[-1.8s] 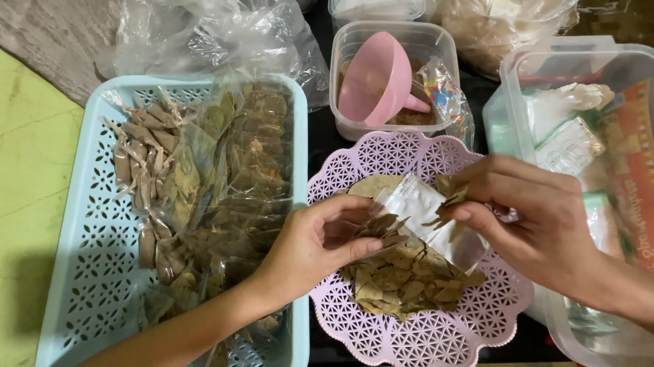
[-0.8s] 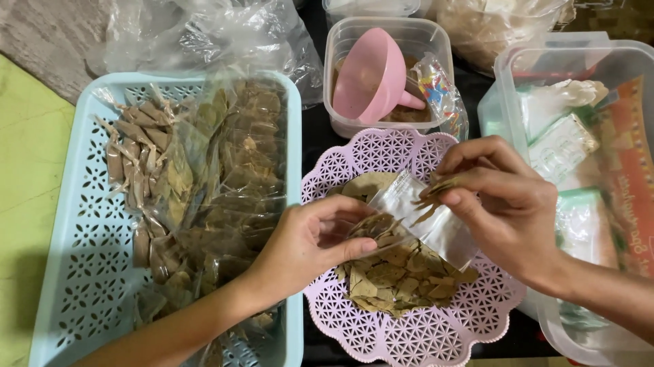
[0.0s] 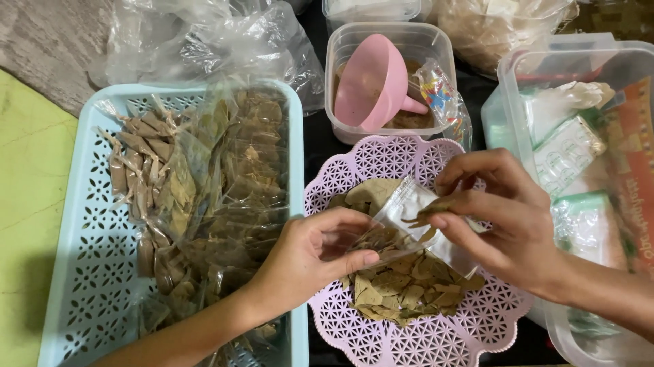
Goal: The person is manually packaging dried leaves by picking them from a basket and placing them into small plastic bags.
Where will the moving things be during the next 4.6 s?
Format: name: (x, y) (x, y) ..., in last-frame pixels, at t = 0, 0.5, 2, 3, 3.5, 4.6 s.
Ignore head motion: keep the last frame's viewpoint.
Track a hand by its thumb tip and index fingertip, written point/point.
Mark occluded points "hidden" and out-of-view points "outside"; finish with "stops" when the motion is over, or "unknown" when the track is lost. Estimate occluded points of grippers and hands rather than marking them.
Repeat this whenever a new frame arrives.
small clear plastic bag of dried leaves: (382, 243) (382, 243) (367, 246) (367, 248) (365, 245) (384, 241)
small bunch of dried leaves: (429, 214) (433, 210) (373, 222) hidden hidden hidden
left hand: (374, 262)/(378, 228) (376, 261)/(378, 227) (362, 238)/(372, 212) (365, 241)/(367, 214) (366, 242)/(366, 215) (369, 259)/(374, 228)
right hand: (435, 214)/(433, 206) (436, 210)/(442, 200) (407, 239)/(389, 221) (433, 267)/(406, 270) (416, 307)/(408, 291) (418, 234)/(404, 217)

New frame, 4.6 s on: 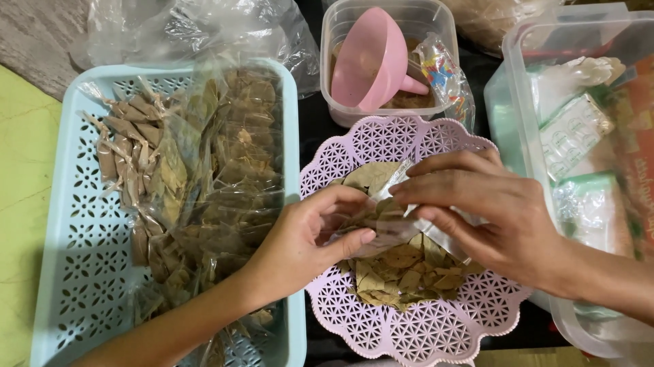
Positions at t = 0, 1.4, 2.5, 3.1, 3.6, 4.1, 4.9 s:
small brown dried leaf: hidden hidden (417, 208) (432, 194) (411, 208) (385, 215) hidden
left hand: (368, 243)/(373, 211) (362, 226)/(364, 198) (374, 247)/(377, 213) (375, 249)/(377, 215) (374, 247)/(377, 215) (372, 243)/(375, 211) (376, 249)/(378, 205)
right hand: (419, 216)/(404, 199) (409, 269)/(391, 267) (434, 217)/(437, 198) (449, 206)/(461, 172) (420, 216)/(420, 196) (431, 229)/(399, 204) (418, 216)/(412, 202)

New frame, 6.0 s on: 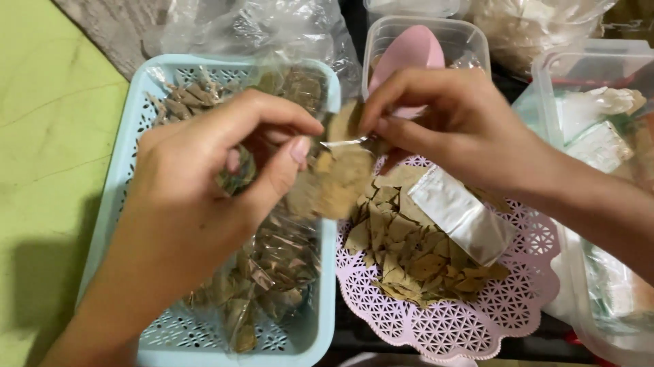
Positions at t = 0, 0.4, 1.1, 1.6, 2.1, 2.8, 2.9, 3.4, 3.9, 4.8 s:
small clear plastic bag of dried leaves: (332, 173) (288, 166) (216, 153) stops
stack of empty clear plastic bags: (461, 215) (461, 215) (459, 211) (458, 209) (474, 223) (467, 219) stops
left hand: (300, 151)/(315, 139) (261, 116)/(262, 90) (367, 210)/(380, 205) (387, 238)/(405, 225) (393, 236)/(408, 229) (392, 236)/(405, 233) stops
right hand: (379, 128)/(363, 134) (243, 172)/(244, 171) (387, 204)/(379, 187) (441, 217)/(424, 185) (441, 208)/(434, 183) (454, 206)/(438, 189) (455, 206)/(439, 188) (450, 215)/(443, 197) (451, 214)/(442, 198) (474, 233)/(462, 222)

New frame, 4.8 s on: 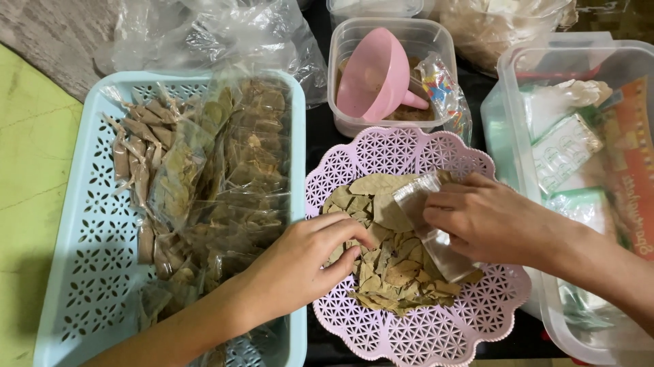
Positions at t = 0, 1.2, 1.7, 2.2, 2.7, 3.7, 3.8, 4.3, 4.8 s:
stack of empty clear plastic bags: (434, 226) (420, 247) (398, 259) (402, 255) (398, 251) (427, 164) (424, 149) (419, 152) (432, 151)
small clear plastic bag: hidden hidden hidden (376, 270) (368, 263) (374, 241) (374, 241) (362, 247) (385, 253)
left hand: (357, 249)/(372, 247) (382, 274)/(375, 227) (366, 272)/(389, 221) (391, 305)/(384, 251) (357, 248)/(359, 250) (365, 242)/(368, 234) (368, 242)/(370, 235) (365, 233)/(374, 234) (381, 257)/(383, 241)
right hand: (449, 237)/(436, 227) (422, 228)/(422, 203) (407, 272)/(395, 259) (425, 222)/(423, 211) (411, 260)/(381, 235) (459, 157)/(462, 148) (456, 149)/(460, 141) (445, 159)/(444, 139) (404, 249)/(399, 237)

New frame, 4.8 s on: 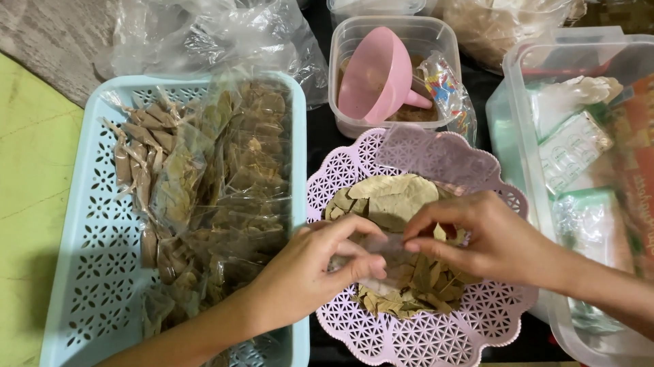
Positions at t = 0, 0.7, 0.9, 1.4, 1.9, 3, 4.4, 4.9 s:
small clear plastic bag: (386, 260) (388, 282) (387, 277) (394, 276) (394, 272) stops
long dried bay leaf: (381, 186) (381, 186) (381, 186) (381, 186) (381, 186) (381, 186) (424, 217) (445, 236)
left hand: (383, 265)/(385, 247) (389, 280)/(384, 271) (384, 275)/(380, 268) (392, 282)/(387, 273) (388, 276)/(390, 261) (382, 286)/(380, 266) (388, 283)/(384, 267) (384, 285)/(376, 263)
right hand: (406, 255)/(401, 243) (406, 267)/(397, 252) (407, 272)/(387, 237) (411, 270)/(387, 241) (415, 292)/(406, 260) (442, 243)/(437, 239) (467, 212)/(463, 186) (470, 221)/(457, 203)

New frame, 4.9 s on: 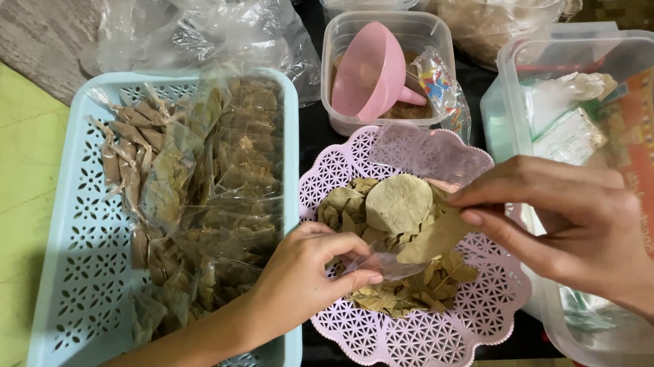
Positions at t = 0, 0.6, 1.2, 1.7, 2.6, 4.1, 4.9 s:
long dried bay leaf: (437, 236) (440, 245) (455, 238) (394, 252) (381, 266) (382, 272) (386, 268)
few dried bay leaves: hidden hidden hidden hidden hidden (454, 184) (439, 214)
left hand: (378, 284)/(370, 262) (376, 283)/(371, 263) (381, 282)/(372, 266) (379, 274)/(376, 253) (378, 262)/(377, 255) (382, 271)/(376, 258) (383, 273)/(376, 258)
right hand: (463, 220)/(450, 201) (471, 217)/(455, 207) (496, 212)/(480, 197) (433, 231)/(403, 223) (431, 218)/(414, 208) (446, 205)/(449, 183) (440, 243)/(439, 194)

